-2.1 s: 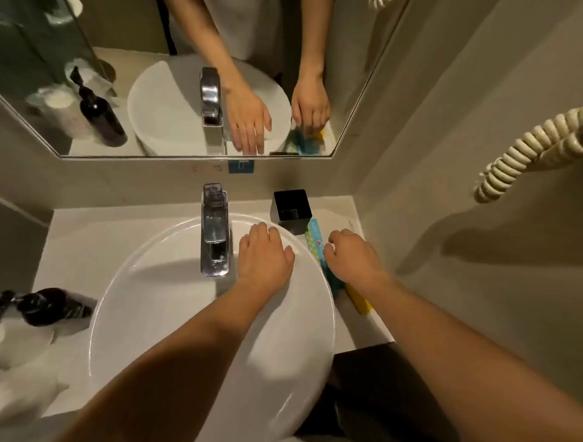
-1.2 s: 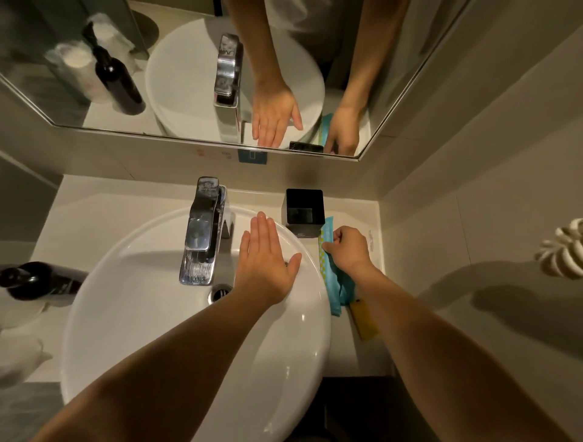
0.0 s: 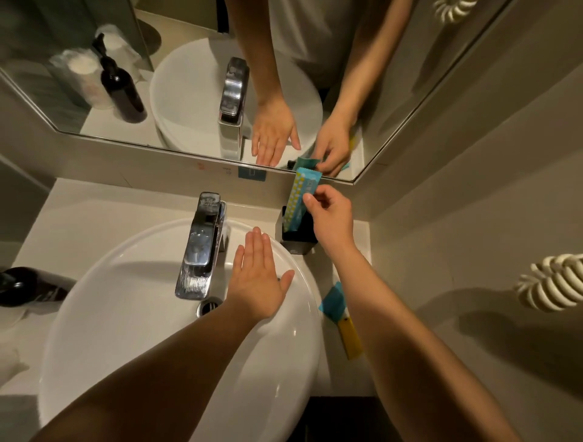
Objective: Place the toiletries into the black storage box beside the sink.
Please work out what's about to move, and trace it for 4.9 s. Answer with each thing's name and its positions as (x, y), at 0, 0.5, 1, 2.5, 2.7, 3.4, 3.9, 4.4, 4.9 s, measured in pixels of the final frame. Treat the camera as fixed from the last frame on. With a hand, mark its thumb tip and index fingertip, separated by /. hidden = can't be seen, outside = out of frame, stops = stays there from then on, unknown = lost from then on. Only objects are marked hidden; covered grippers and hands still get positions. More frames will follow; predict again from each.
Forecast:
long white toiletry packet: (363, 255) (363, 255) (363, 255) (371, 214) (360, 177) (316, 199) (310, 203) (294, 207) (294, 207)
right hand: (307, 196)/(304, 194) (307, 202)/(308, 194) (357, 265)/(363, 272) (376, 206)/(371, 216) (363, 175)/(363, 179) (323, 199)/(318, 200) (316, 201)/(313, 200) (319, 207)/(316, 202) (337, 243)/(333, 241)

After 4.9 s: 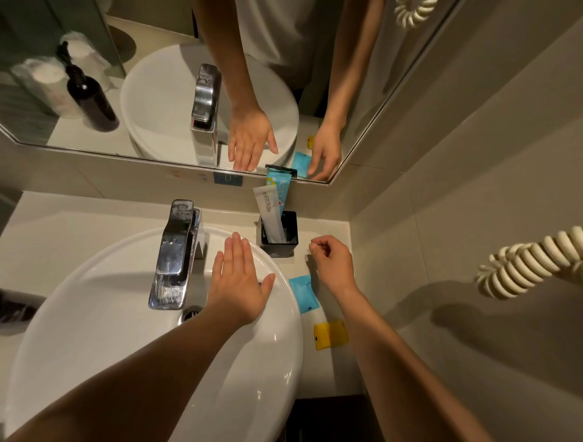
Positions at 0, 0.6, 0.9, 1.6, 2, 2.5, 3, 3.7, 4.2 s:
small blue sachet: (303, 293) (303, 293) (303, 293) (310, 273) (284, 216) (271, 233) (277, 234) stops
small yellow sachet: (331, 334) (331, 334) (331, 334) (331, 334) (331, 334) (331, 334) (331, 334) (329, 336) (322, 306)
right hand: (316, 244)/(312, 242) (283, 216)/(288, 213) (301, 258)/(309, 264) (323, 253)/(321, 255) (304, 208)/(299, 202) (281, 228)/(278, 225) (312, 237)/(312, 229) (323, 334)/(346, 330) (330, 298)/(331, 300)

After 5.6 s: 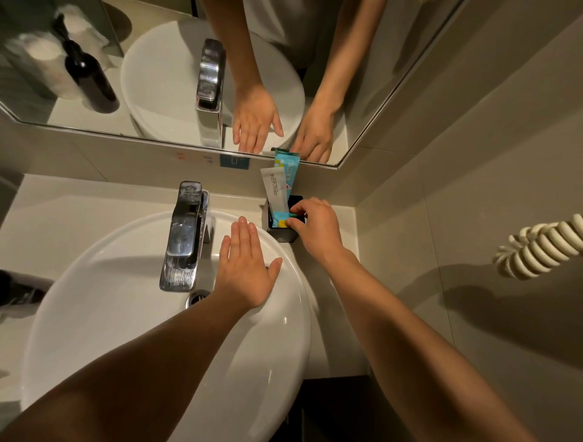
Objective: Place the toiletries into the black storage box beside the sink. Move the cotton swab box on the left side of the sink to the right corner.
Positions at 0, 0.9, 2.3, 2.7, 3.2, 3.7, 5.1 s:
left hand: (276, 256)/(247, 225) (277, 286)/(273, 241) outside/(9, 423) outside outside outside outside
right hand: (288, 218)/(293, 208) (283, 290)/(313, 244) outside/(133, 379) outside/(5, 397) outside outside outside

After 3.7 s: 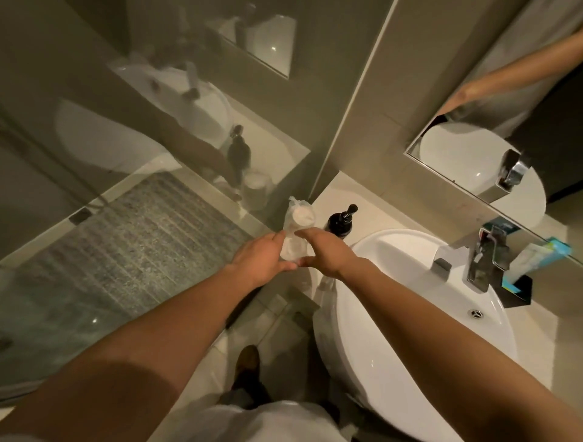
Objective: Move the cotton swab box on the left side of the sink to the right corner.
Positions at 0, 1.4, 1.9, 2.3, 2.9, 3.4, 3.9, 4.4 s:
plastic-wrapped white cylindrical container: (293, 248) (336, 233) (516, 270) outside (575, 335) (555, 333) stops
left hand: (297, 264)/(286, 236) (338, 246)/(344, 227) (531, 287)/(543, 262) outside (582, 338)/outside (559, 330)/(576, 332) (556, 331)/(572, 332) (555, 316)/(579, 311)
right hand: (295, 263)/(298, 232) (345, 247)/(347, 220) (538, 292)/(547, 259) outside outside (565, 336)/(580, 333) (555, 327)/(574, 333) (558, 331)/outside

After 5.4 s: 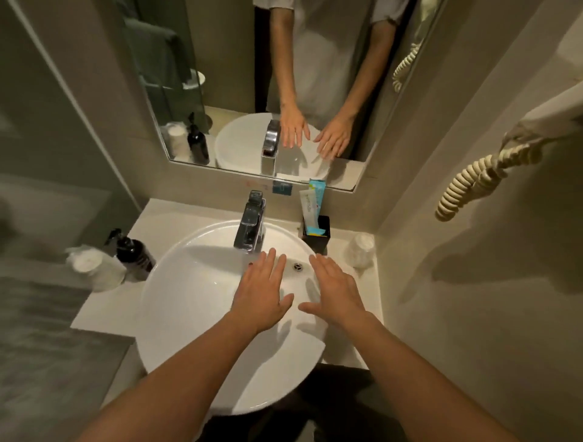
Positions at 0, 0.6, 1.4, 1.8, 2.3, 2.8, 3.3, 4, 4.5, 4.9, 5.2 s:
plastic-wrapped white cylindrical container: (96, 268) (96, 268) (96, 268) (88, 263) (90, 270) (76, 275) (205, 277) (367, 289) (364, 283) stops
left hand: (294, 291)/(283, 252) (163, 299)/(132, 266) (84, 286)/(51, 263) (86, 284)/(68, 254) (81, 283)/(79, 268) (73, 293)/(69, 270) (199, 298)/(203, 266) (364, 300)/(367, 268) (363, 293)/(365, 270) (362, 289)/(364, 272) (362, 291)/(362, 275)
right hand: (296, 304)/(312, 254) (182, 313)/(186, 261) (77, 294)/(83, 258) (101, 272)/(91, 244) (89, 277)/(92, 262) (63, 296)/(74, 266) (201, 299)/(209, 266) (363, 300)/(377, 277) (359, 294)/(371, 276) stops

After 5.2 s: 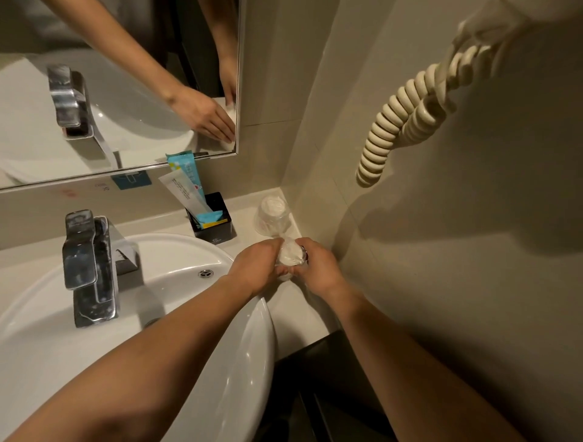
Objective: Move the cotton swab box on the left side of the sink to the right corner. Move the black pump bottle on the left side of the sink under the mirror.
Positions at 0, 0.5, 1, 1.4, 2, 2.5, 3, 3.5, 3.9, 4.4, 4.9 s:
left hand: (291, 268)/(285, 248) (296, 265)/(288, 244) (288, 264)/(283, 239) (280, 274)/(273, 243) (250, 338)/(215, 289) outside outside outside outside outside outside
right hand: (286, 271)/(293, 245) (287, 267)/(292, 242) (291, 267)/(297, 236) (301, 275)/(307, 244) (264, 343)/(278, 274) outside/(114, 369) outside outside outside outside outside

